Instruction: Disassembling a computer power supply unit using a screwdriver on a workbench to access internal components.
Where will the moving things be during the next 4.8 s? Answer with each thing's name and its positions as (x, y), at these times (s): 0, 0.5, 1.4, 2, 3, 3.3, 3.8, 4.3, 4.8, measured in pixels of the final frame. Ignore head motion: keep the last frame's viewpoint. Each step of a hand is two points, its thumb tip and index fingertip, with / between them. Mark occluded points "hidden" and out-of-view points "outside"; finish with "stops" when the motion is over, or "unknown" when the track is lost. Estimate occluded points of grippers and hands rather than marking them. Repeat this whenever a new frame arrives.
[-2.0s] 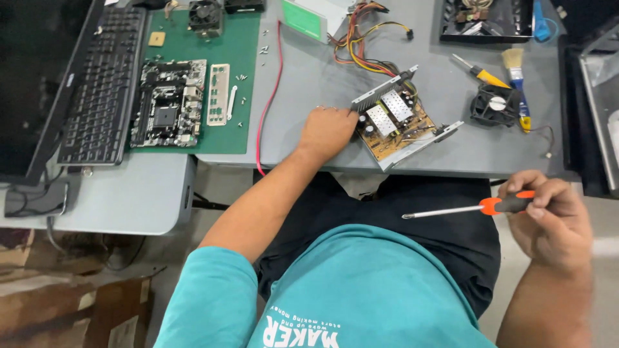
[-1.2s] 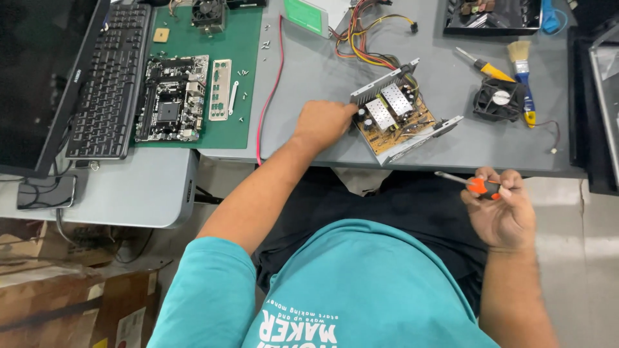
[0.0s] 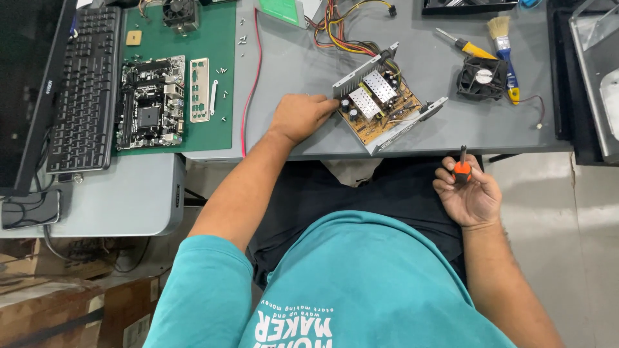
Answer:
orange and black screwdriver: (462, 168) (461, 166) (461, 167) (460, 169) (462, 151) (464, 92) (341, 78) (331, 79) (333, 81)
open power supply unit with wires: (383, 101) (384, 100) (384, 99) (384, 102) (383, 103) (383, 103) (372, 109) stops
left hand: (329, 108)/(335, 105) (328, 110)/(336, 106) (329, 109)/(338, 104) (328, 110)/(336, 105) (337, 116)/(336, 112) (320, 109)/(320, 83) (327, 116)/(330, 88) (326, 115)/(329, 90) (322, 113)/(329, 94)
right hand: (473, 172)/(470, 168) (471, 169)/(467, 166) (472, 170)/(467, 165) (471, 172)/(466, 167) (485, 160)/(479, 154) (540, 71)/(516, 69) (339, 59)/(356, 45) (326, 61)/(339, 47) (331, 63)/(343, 49)

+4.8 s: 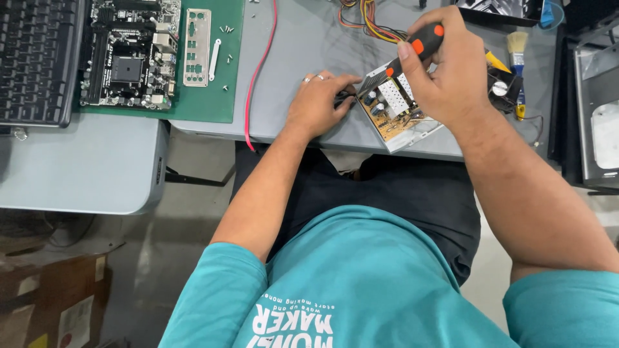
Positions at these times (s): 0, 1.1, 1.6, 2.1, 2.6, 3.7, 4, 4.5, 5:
orange and black screwdriver: (395, 68) (404, 63) (506, 109) (568, 151) (566, 118) (497, 93) (484, 97) (481, 86) (450, 73)
open power supply unit with wires: (399, 104) (402, 102) (409, 98) (409, 98) (414, 96) (354, 81) (350, 102) (349, 107) (348, 107)
left hand: (350, 99)/(360, 79) (367, 103)/(345, 104) (289, 48)/(278, 56) outside/(227, 14) (406, 114)/(399, 84) (391, 99)/(394, 52) (396, 122)/(390, 70) (381, 112)/(397, 70) (376, 113)/(397, 69)
right hand: (401, 47)/(415, 34) (418, 33)/(431, 26) (562, 86)/(566, 83) outside/(599, 150) outside (532, 81)/(542, 76) (518, 86)/(528, 79) (502, 72)/(522, 55) (458, 56)/(472, 36)

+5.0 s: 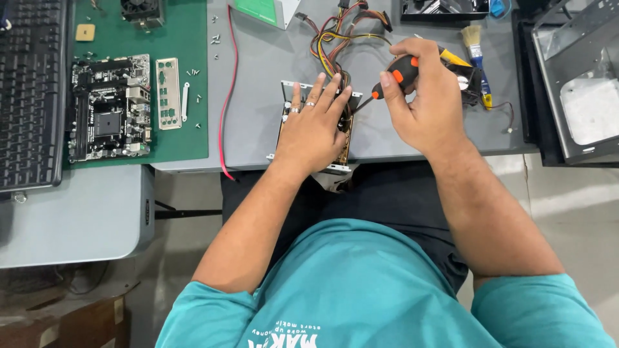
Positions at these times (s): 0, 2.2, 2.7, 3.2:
orange and black screwdriver: (383, 89) (364, 83) stops
right hand: (385, 73)/(395, 52) (353, 54)/(379, 43) (352, 58)/(366, 33) (390, 77)/(356, 43)

